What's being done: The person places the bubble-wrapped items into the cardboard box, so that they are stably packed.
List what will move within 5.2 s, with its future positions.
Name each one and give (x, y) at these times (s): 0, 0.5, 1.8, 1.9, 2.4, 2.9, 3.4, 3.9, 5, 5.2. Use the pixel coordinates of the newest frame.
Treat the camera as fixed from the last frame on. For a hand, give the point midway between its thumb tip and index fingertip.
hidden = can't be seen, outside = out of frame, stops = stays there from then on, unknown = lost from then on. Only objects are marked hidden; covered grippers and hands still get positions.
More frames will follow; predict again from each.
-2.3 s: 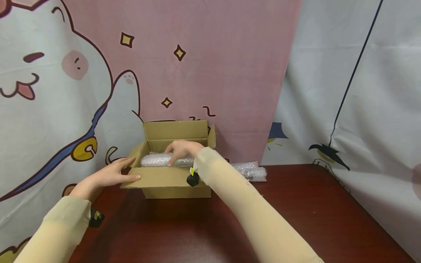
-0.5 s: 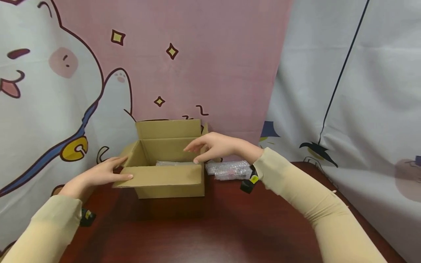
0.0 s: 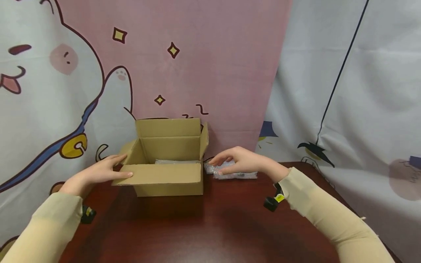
pink and dark bubble-wrapped item: (236, 175) (236, 175) (236, 175) (236, 175) (233, 173) (234, 172) (233, 172) (232, 172) (238, 149) (239, 143)
right hand: (218, 170) (233, 169) (236, 171) (236, 172) (236, 172) (237, 173) (236, 173) (236, 173) (242, 150) (243, 144)

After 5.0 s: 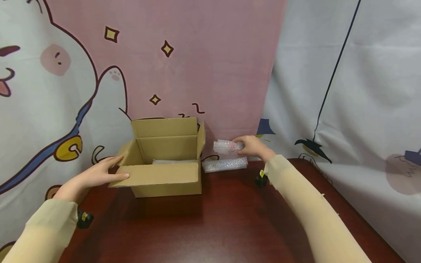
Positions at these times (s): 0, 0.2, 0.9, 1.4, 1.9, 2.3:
pink and dark bubble-wrapped item: (235, 148) (235, 141) (234, 128) (226, 118) (207, 114) (185, 113)
right hand: (239, 148) (240, 142) (241, 129) (233, 118) (214, 114) (194, 113)

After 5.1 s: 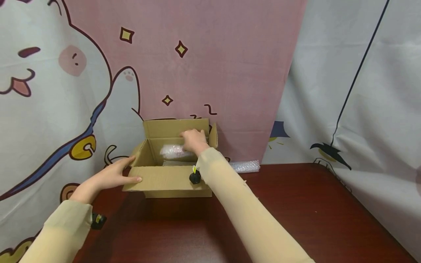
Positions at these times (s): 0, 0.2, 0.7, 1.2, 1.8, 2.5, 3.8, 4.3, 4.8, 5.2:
slim pale bubble-wrapped item: (243, 167) (243, 167) (243, 167) (243, 167) (243, 167) (243, 167) (243, 167) (236, 164) stops
right hand: (185, 142) (185, 143) (183, 139) (197, 132) (229, 137) (239, 161) unknown

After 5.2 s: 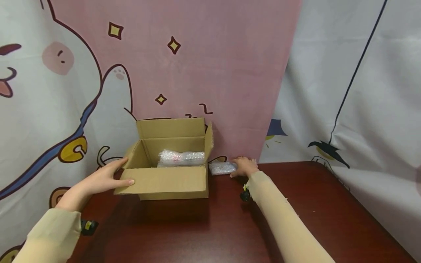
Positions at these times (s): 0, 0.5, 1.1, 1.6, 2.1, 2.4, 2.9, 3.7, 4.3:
slim pale bubble-wrapped item: (230, 168) (231, 167) (233, 166) (235, 161) (241, 161) (248, 157) (255, 147) (250, 123) (223, 120)
right hand: (235, 169) (235, 170) (237, 168) (238, 160) (244, 155) (246, 151) (249, 141) (245, 120) (228, 115)

